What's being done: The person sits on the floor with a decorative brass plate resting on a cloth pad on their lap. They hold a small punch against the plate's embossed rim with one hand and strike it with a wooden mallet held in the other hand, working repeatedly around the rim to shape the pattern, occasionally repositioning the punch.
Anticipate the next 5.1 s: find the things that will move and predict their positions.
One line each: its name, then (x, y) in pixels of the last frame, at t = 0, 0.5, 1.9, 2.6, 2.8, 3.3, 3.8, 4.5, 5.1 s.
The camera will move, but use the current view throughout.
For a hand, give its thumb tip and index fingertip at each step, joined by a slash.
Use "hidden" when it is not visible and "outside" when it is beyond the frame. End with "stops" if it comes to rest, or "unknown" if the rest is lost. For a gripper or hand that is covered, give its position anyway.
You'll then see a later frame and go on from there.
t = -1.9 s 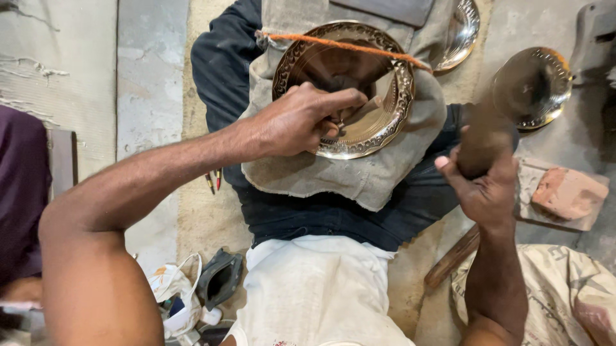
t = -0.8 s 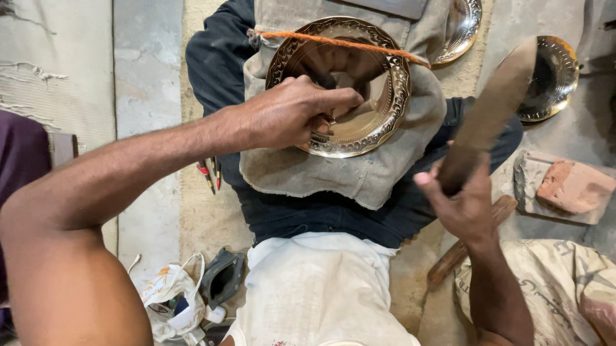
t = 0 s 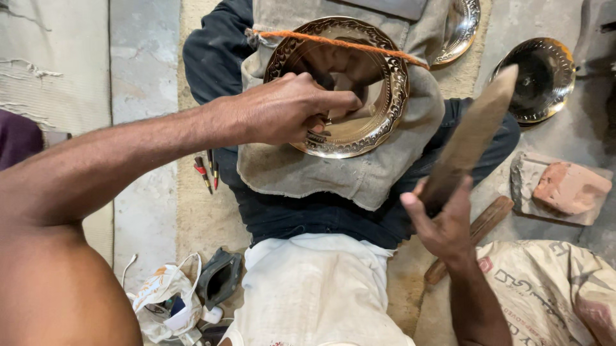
wooden mallet stick: (469, 142) (403, 155) (393, 172) (382, 174) (388, 176) (375, 176) (406, 184) (371, 169) (409, 177)
small metal punch: (347, 116) (347, 119) (344, 123) (342, 122) (340, 123) (337, 121) (338, 122) (334, 114) (335, 111)
left hand: (322, 122)/(355, 108) (323, 123)/(361, 110) (315, 122)/(353, 115) (311, 123)/(354, 116) (307, 121)/(348, 116) (307, 114)/(352, 112) (303, 108)/(352, 111) (303, 110)/(349, 106) (300, 103)/(345, 103)
right hand: (403, 198)/(430, 166) (398, 202)/(423, 175) (373, 222)/(401, 197) (365, 226)/(387, 206) (369, 225)/(388, 204) (360, 227)/(379, 205) (352, 225)/(375, 201) (353, 216)/(371, 200) (357, 217)/(376, 198)

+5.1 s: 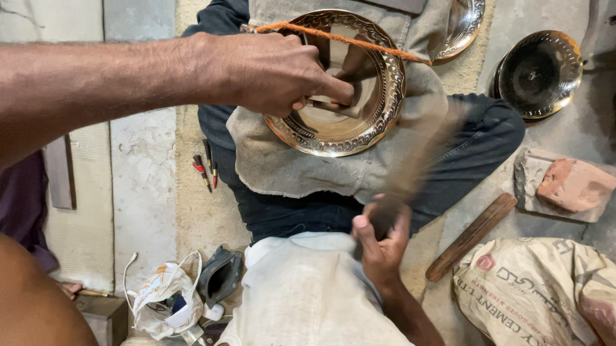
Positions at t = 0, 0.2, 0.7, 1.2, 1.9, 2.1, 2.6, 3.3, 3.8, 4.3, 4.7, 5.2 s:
wooden mallet stick: (409, 175) (408, 175) (368, 167) (416, 181) (400, 174) (378, 166) (418, 58) (432, 114) (429, 119) (468, 146) (421, 134) (443, 141)
small metal punch: (332, 108) (330, 107) (329, 105) (329, 105) (329, 103) (330, 104) (282, 45) (355, 116) (358, 121) (361, 120) (357, 122) (357, 123)
left hand: (296, 100)/(342, 100) (297, 102)/(345, 99) (295, 98)/(344, 95) (293, 87)/(344, 95) (297, 83)/(340, 90) (302, 84)/(348, 89) (282, 99)/(306, 20) (339, 134)/(359, 106) (333, 137)/(368, 109) (329, 134)/(365, 112) (326, 132)/(365, 111) (322, 130)/(366, 109)
right hand: (356, 216)/(375, 196) (350, 218)/(365, 199) (347, 218)/(362, 206) (340, 216)/(359, 198) (354, 215)/(373, 199) (350, 221)/(367, 205) (396, 119)/(422, 87) (415, 166)/(444, 144) (450, 169)/(473, 142) (440, 175)/(455, 148) (439, 177)/(458, 155) (430, 183)/(451, 159)

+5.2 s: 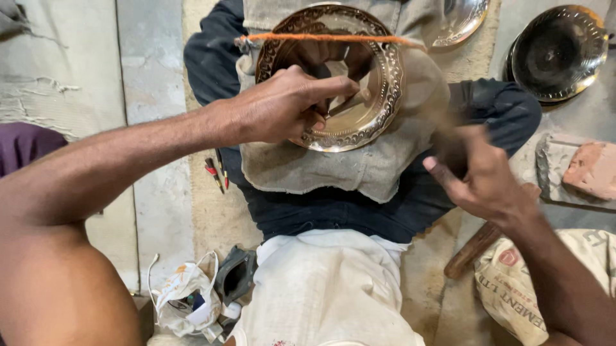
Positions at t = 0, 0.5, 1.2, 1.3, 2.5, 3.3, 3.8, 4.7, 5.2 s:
wooden mallet stick: (441, 120) (468, 133) (404, 137) (453, 142) (382, 152) (379, 154) (440, 159) (371, 158) (423, 162)
small metal punch: (346, 106) (343, 104) (336, 104) (339, 104) (329, 109) (322, 108) (322, 104) stops
left hand: (314, 115)/(353, 90) (312, 116)/(351, 91) (309, 113)/(354, 89) (309, 114)/(355, 90) (302, 113)/(349, 96) (293, 108)/(346, 97) (290, 106)/(345, 94) (289, 104)/(341, 94) (290, 104)/(336, 96)
right hand: (430, 164)/(451, 138) (421, 170)/(448, 140) (403, 189)/(424, 168) (403, 189)/(423, 168) (373, 205)/(394, 184) (365, 208)/(388, 189) (365, 207)/(385, 193) (355, 213)/(378, 193) (356, 211)/(386, 185)

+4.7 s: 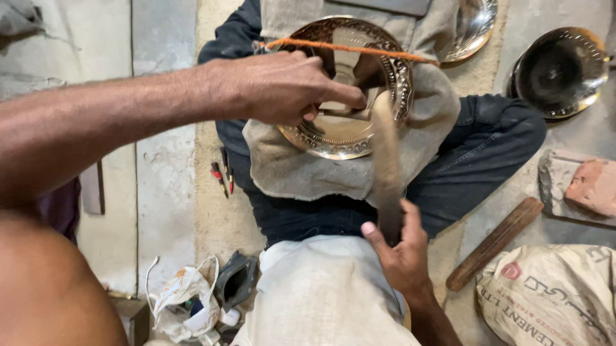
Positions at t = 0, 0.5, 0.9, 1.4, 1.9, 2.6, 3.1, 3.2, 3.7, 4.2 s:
wooden mallet stick: (387, 168) (441, 174) (426, 172) (428, 174) (381, 159) (438, 139) (558, 45) (529, 57) (453, 107) (447, 135)
small metal punch: (343, 114) (342, 113) (341, 111) (338, 110) (336, 106) (309, 79) (286, 56) (308, 63) (361, 109) (362, 109)
left hand: (311, 112)/(364, 104) (312, 112)/(360, 105) (310, 107)/(357, 100) (310, 103)/(355, 101) (301, 99)/(350, 96) (305, 69)/(362, 56) (286, 92)/(293, 37) (304, 106)/(316, 55) (328, 121)/(370, 95) (334, 120)/(369, 94)
right hand: (369, 223)/(393, 203) (372, 220)/(402, 196) (371, 218)/(402, 193) (357, 218)/(379, 200) (366, 214)/(388, 197) (385, 194)/(413, 181) (467, 66)/(544, 37) (454, 89)/(514, 54) (432, 163)/(463, 136) (441, 177)/(459, 149)

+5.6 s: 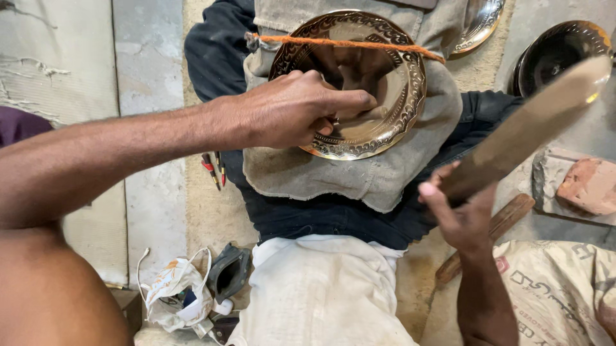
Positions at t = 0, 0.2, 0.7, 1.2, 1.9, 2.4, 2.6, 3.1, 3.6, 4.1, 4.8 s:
wooden mallet stick: (520, 135) (497, 139) (415, 150) (483, 150) (401, 164) (457, 174) (452, 167) (386, 168) (420, 181) (428, 181) (391, 181)
small metal punch: (356, 119) (355, 120) (354, 118) (353, 119) (349, 118) (346, 118) (346, 117) (342, 114) stops
left hand: (328, 122)/(376, 104) (331, 123)/(373, 105) (325, 125)/(372, 103) (322, 123)/(371, 105) (318, 123)/(369, 104) (315, 119)/(368, 109) (312, 112)/(365, 108) (314, 110)/(362, 106) (313, 111)/(364, 103) (308, 103)/(368, 104) (308, 100)/(364, 104)
right hand: (425, 185)/(446, 170) (417, 192)/(443, 172) (411, 198)/(434, 174) (409, 203)/(440, 175) (388, 216)/(409, 197) (383, 220)/(407, 202) (392, 218)/(409, 199) (370, 221)/(391, 199) (376, 226)/(391, 208) (361, 227)/(377, 209) (362, 229)/(374, 210)

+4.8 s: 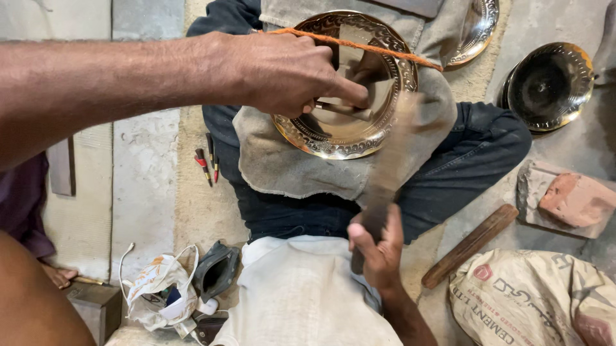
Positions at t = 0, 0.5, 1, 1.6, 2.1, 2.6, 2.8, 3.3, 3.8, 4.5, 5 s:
wooden mallet stick: (387, 181) (422, 201) (378, 178) (368, 180) (411, 192) (378, 169) (447, 117) (518, 99) (425, 142) (437, 144) (486, 137)
small metal punch: (342, 110) (342, 111) (341, 109) (339, 108) (339, 106) (337, 101) (332, 96) (321, 84) (353, 121) stops
left hand: (310, 95)/(366, 102) (311, 100)/(362, 101) (306, 92)/(358, 101) (307, 93)/(355, 103) (312, 86)/(362, 99) (311, 87)/(360, 96) (312, 77)/(344, 71) (304, 108)/(321, 80) (323, 128)/(364, 107) (325, 132)/(359, 115) (326, 134)/(366, 114)
right hand: (357, 228)/(369, 210) (350, 227)/(361, 214) (351, 225)/(361, 211) (347, 223)/(357, 209) (351, 224)/(361, 207) (358, 222)/(371, 210) (379, 178)/(416, 168) (459, 130)/(500, 104) (412, 192)/(436, 167) (431, 187)/(443, 166) (423, 181)/(448, 160)

